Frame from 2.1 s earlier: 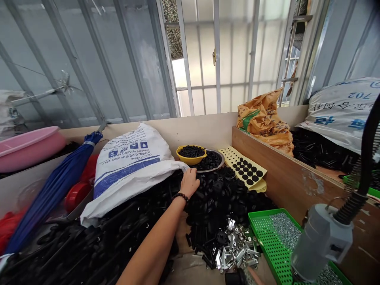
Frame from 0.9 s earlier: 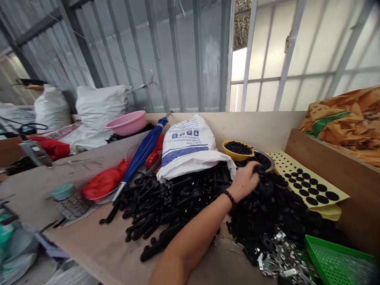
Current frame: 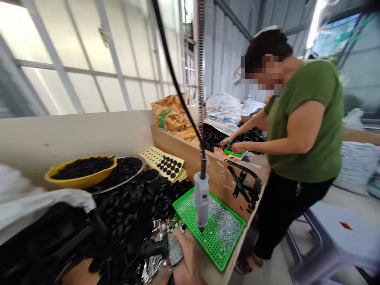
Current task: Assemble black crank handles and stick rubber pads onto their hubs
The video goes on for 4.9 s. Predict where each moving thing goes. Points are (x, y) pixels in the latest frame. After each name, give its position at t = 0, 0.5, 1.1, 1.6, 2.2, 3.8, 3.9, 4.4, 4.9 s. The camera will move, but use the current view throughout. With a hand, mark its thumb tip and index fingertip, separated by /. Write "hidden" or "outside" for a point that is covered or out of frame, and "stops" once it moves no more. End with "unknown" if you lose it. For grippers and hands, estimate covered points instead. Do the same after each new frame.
black crank handle: (156, 249) (162, 282) outside outside outside (176, 267) (177, 259) (177, 240) (178, 239)
grey electric screwdriver: (202, 201) (202, 201) (202, 201) (202, 201) (202, 201) (204, 196) (204, 192) (187, 173) (187, 176)
right hand: (162, 248)/(163, 234) (166, 241)/(163, 243) (174, 271)/(166, 277) (174, 270)/(171, 274) outside (196, 221)/(198, 202) (190, 213)/(193, 198) (173, 187)/(178, 181) (172, 188)/(177, 184)

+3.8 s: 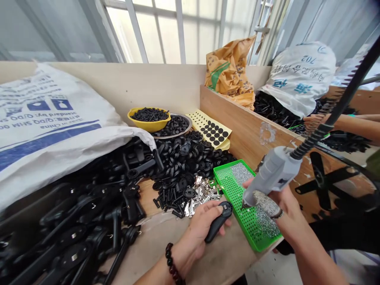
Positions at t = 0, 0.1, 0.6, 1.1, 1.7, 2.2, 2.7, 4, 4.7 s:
black crank handle: (218, 221) (218, 215) (218, 199) (218, 198) (218, 196) (218, 194) (218, 192) (222, 191) (222, 192)
grey electric screwdriver: (272, 173) (270, 169) (243, 141) (241, 145) (257, 138) (263, 146) hidden (241, 147) (258, 137)
left hand: (226, 206)/(227, 210) (226, 201)/(227, 205) (225, 188)/(226, 192) (224, 187)/(224, 189) (224, 186)/(225, 188) (225, 186)/(225, 188) (225, 186)/(225, 189) (229, 194)/(229, 194) (228, 196)/(230, 194)
right hand: (253, 195)/(256, 176) (246, 184)/(247, 170) (224, 151)/(228, 147) (221, 152)/(225, 150) (231, 146)/(236, 143) (251, 153)/(240, 151) unknown

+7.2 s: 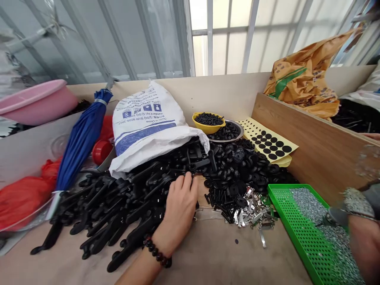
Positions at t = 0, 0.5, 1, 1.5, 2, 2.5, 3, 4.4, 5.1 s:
left hand: (193, 193)/(198, 182) (230, 208)/(217, 187) (229, 209)/(219, 186) (228, 213)/(220, 187) (230, 209)/(220, 185) (229, 210)/(219, 190) (219, 200)/(215, 185) (212, 193)/(211, 183) (213, 195)/(217, 194)

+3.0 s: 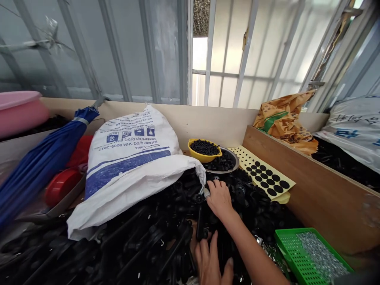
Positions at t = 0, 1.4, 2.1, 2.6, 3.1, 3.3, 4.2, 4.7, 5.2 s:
left hand: (223, 259)/(215, 232) (217, 252)/(214, 233) (219, 255)/(223, 251) (203, 236)/(202, 223) (218, 241)/(220, 231) (214, 241)/(214, 225) (221, 255)/(225, 237) (218, 278)/(231, 269) (217, 278)/(229, 270)
right hand: (211, 193)/(208, 184) (218, 216)/(203, 202) (207, 206)/(194, 202) (218, 214)/(199, 202) (229, 230)/(211, 217) (240, 243)/(220, 230) (257, 275)/(237, 264) (213, 228)/(206, 221) (209, 227)/(202, 222)

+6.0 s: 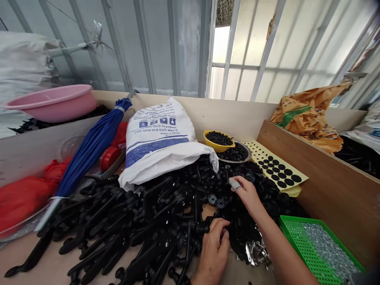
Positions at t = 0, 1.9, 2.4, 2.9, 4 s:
grey finger guard: hidden (307, 259) (293, 227) stops
left hand: (225, 231)/(233, 225) (317, 254)/(317, 274) (283, 226)/(286, 225) (237, 238)/(241, 232) (281, 284)/outside

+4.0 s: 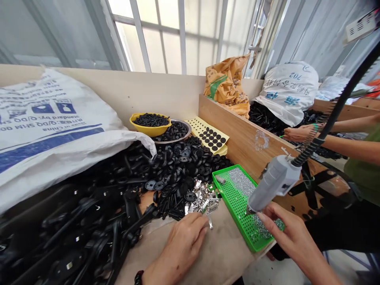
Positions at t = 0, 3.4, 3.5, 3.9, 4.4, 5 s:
yellow sheet of black rubber pads: (207, 135) hidden (149, 166) (137, 200) (115, 206) (172, 255)
left hand: (203, 227)/(211, 229) outside/(72, 189) outside/(32, 201) (127, 212)/(116, 170) unknown

